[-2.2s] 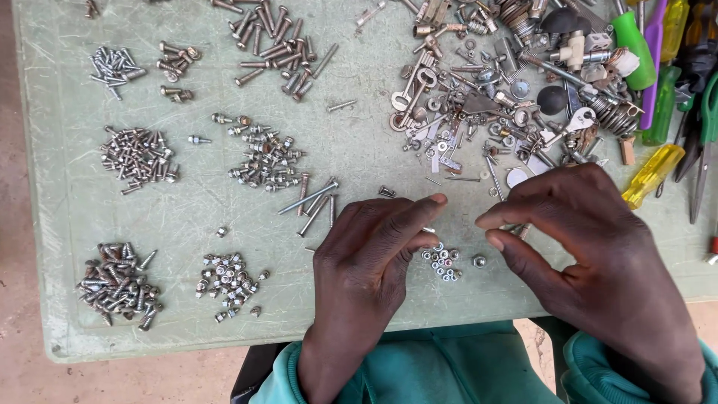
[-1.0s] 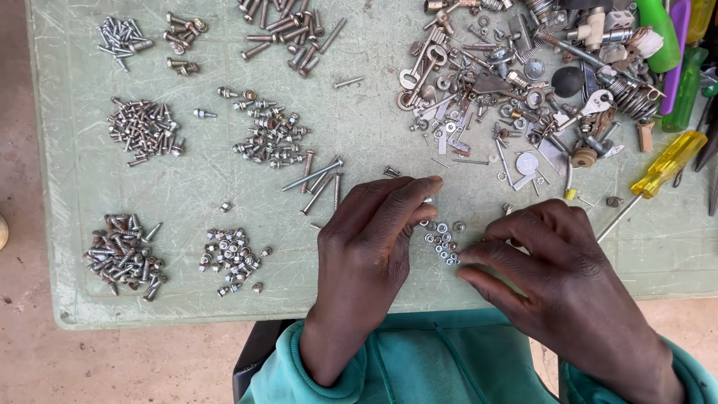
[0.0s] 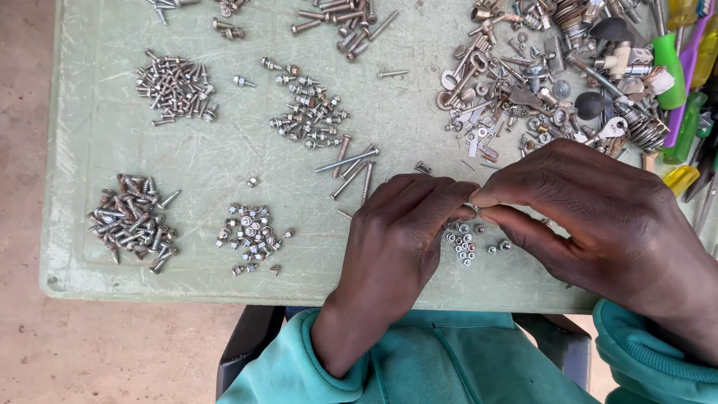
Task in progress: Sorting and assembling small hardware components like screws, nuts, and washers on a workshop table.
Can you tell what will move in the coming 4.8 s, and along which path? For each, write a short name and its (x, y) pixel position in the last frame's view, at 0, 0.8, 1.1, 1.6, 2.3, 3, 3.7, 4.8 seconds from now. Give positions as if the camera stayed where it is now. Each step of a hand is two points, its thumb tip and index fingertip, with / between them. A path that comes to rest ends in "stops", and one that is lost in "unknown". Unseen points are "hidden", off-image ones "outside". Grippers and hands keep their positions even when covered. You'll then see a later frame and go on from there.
thin bolt stacked with small washers: (467, 205) (473, 204) (475, 207) (474, 203) (475, 202) (473, 202) (476, 202) (484, 199)
small silver nut: (476, 209) (484, 204) (525, 211) hidden hidden hidden hidden hidden
small silver nut: hidden hidden hidden hidden hidden (457, 248) (487, 203) (496, 198)
right hand: (483, 216)/(477, 200) (474, 223)/(487, 190) (513, 217)/(522, 191) (485, 278)/(488, 263) (500, 263)/(498, 251) (462, 255)/(462, 245) (487, 218)/(517, 184) (496, 206)/(498, 190)

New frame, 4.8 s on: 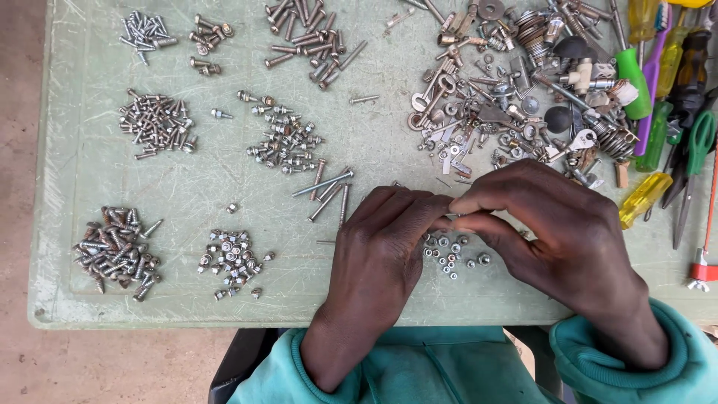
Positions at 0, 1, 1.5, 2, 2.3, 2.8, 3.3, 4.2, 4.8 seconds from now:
thin bolt stacked with small washers: (448, 215) (494, 209) (476, 211) (462, 212) (449, 192) (451, 195) stops
small silver nut: (457, 214) (505, 211) hidden hidden hidden hidden hidden hidden hidden
left hand: (420, 233)/(450, 204) (499, 214)/(484, 201) (443, 207)/(459, 201) (443, 208)/(469, 210) (441, 191)/(455, 187) (441, 198)/(450, 194) (444, 197)/(450, 191) (443, 198)/(453, 191) (448, 200)/(453, 196)
right hand: (457, 222)/(457, 207) (514, 217)/(505, 202) (494, 229)/(481, 207) (514, 231)/(515, 236) (489, 232)/(480, 227) (601, 173)/(573, 150) (591, 147)/(553, 118) (554, 166)/(561, 160) (483, 200)/(474, 197)

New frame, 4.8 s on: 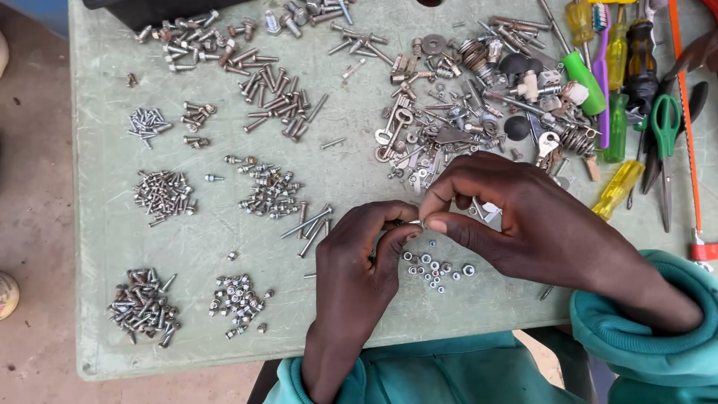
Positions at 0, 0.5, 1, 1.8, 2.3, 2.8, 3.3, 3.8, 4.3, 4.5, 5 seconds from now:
tiny silver nut: (423, 223) (432, 243) (432, 243) (432, 243) (432, 243) (432, 243) (432, 243) (432, 243) (437, 236) (444, 226) (434, 223)
small steel nut: hidden hidden hidden hidden hidden (503, 177) (420, 217) (490, 218) hidden hidden hidden
flat silver key: (547, 144) hidden hidden (540, 174) hidden hidden hidden hidden (566, 188) stops
left hand: (410, 224)/(413, 220) (395, 227)/(413, 217) (393, 236)/(418, 206) (402, 231)/(418, 206) (408, 226)/(420, 207) (402, 233)/(421, 210) (403, 233)/(417, 210) (412, 224)/(423, 208) (411, 228)/(425, 209) (414, 232)/(430, 216) (418, 232)/(429, 211)
right hand: (431, 222)/(428, 219) (482, 171)/(475, 165) (519, 174)/(513, 159) (543, 161)/(542, 149) (515, 175)/(508, 159) (510, 191)/(513, 177) (428, 211)/(412, 205) (503, 232)/(491, 215) (441, 246)/(441, 236) (448, 232)/(443, 221) (440, 232)/(429, 217)

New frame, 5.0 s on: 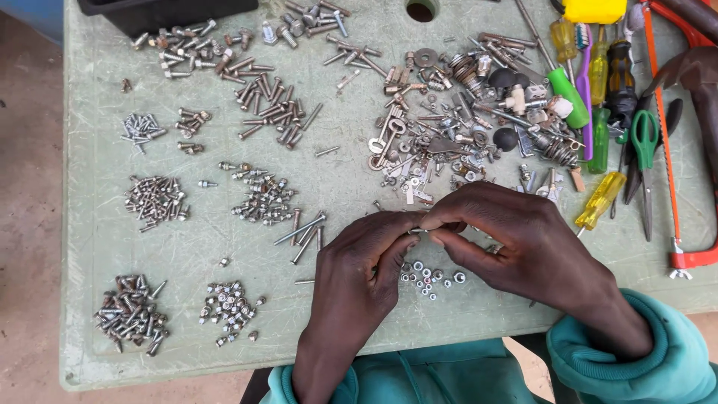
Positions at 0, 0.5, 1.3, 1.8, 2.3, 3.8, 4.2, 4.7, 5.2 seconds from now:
left hand: (409, 239)/(421, 219) (406, 239)/(420, 216) (398, 238)/(421, 225) (399, 240)/(431, 233) (387, 249)/(424, 227) (387, 247)/(430, 229) (388, 248)/(425, 231) (394, 243)/(422, 228) (397, 239)/(423, 223)
right hand: (431, 239)/(420, 225) (434, 252)/(425, 223) (427, 236)/(444, 243) (416, 250)/(447, 239) (412, 261)/(440, 238) (417, 263)/(445, 239) (430, 256)/(432, 230) (421, 238)/(438, 233) (406, 242)/(440, 237)

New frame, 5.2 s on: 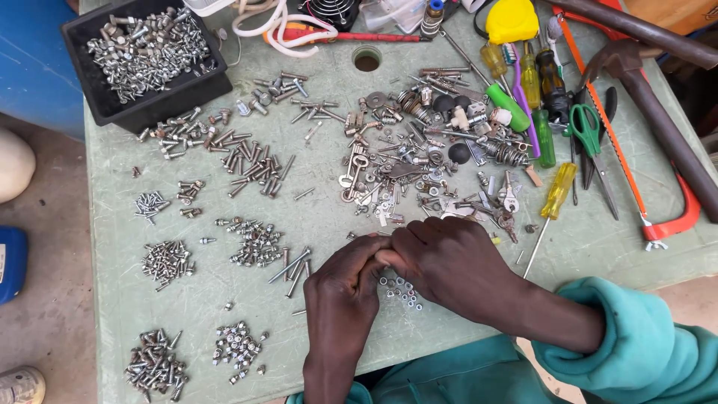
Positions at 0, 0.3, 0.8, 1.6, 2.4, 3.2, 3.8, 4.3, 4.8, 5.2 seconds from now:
thin bolt stacked with small washers: hidden hidden hidden (384, 255) (385, 244) (355, 265) (365, 271) (357, 275) (356, 277) (378, 288)
bolt stacked with large washers: (508, 153) (508, 153) (508, 153) (508, 153) (508, 153) (524, 136) (469, 206) (350, 290) (348, 293) (368, 303)
short bolt stacked with washers: (414, 105) (414, 105) (414, 105) (414, 105) (414, 105) (414, 105) (414, 105) (407, 109) (423, 96) (382, 257)
left hand: (371, 259)/(390, 242) (374, 261)/(387, 241) (377, 261)/(388, 241) (375, 263)/(376, 229) (371, 264)/(381, 234) (355, 269)/(364, 234) (323, 256)/(384, 229) (328, 252)/(359, 243) (284, 259)/(372, 229) (338, 255)/(388, 232)
right hand: (379, 261)/(410, 251) (387, 254)/(409, 253) (388, 253)/(410, 251) (400, 262)/(389, 248) (387, 252)/(409, 248) (522, 150)/(534, 132) (485, 230)/(472, 194) (427, 122)/(421, 108) (426, 130)/(414, 105) (442, 264)/(397, 247)

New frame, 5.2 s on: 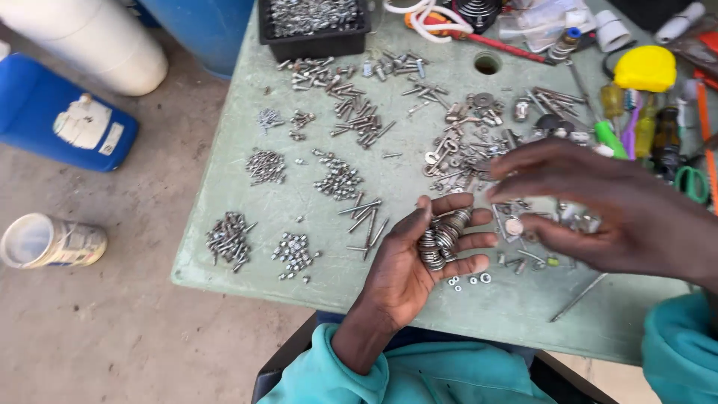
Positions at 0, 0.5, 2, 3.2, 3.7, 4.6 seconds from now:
thin bolt stacked with small washers: (444, 241) (435, 224) hidden hidden hidden hidden
left hand: (423, 198)/(470, 200) (427, 199)/(440, 199) (258, 110)/(261, 62) (227, 66)/(238, 46) (271, 131)/(280, 107) (259, 138)/(253, 142)
right hand: (523, 229)/(490, 196) (565, 167)/(554, 141) (549, 172)/(539, 166) stops

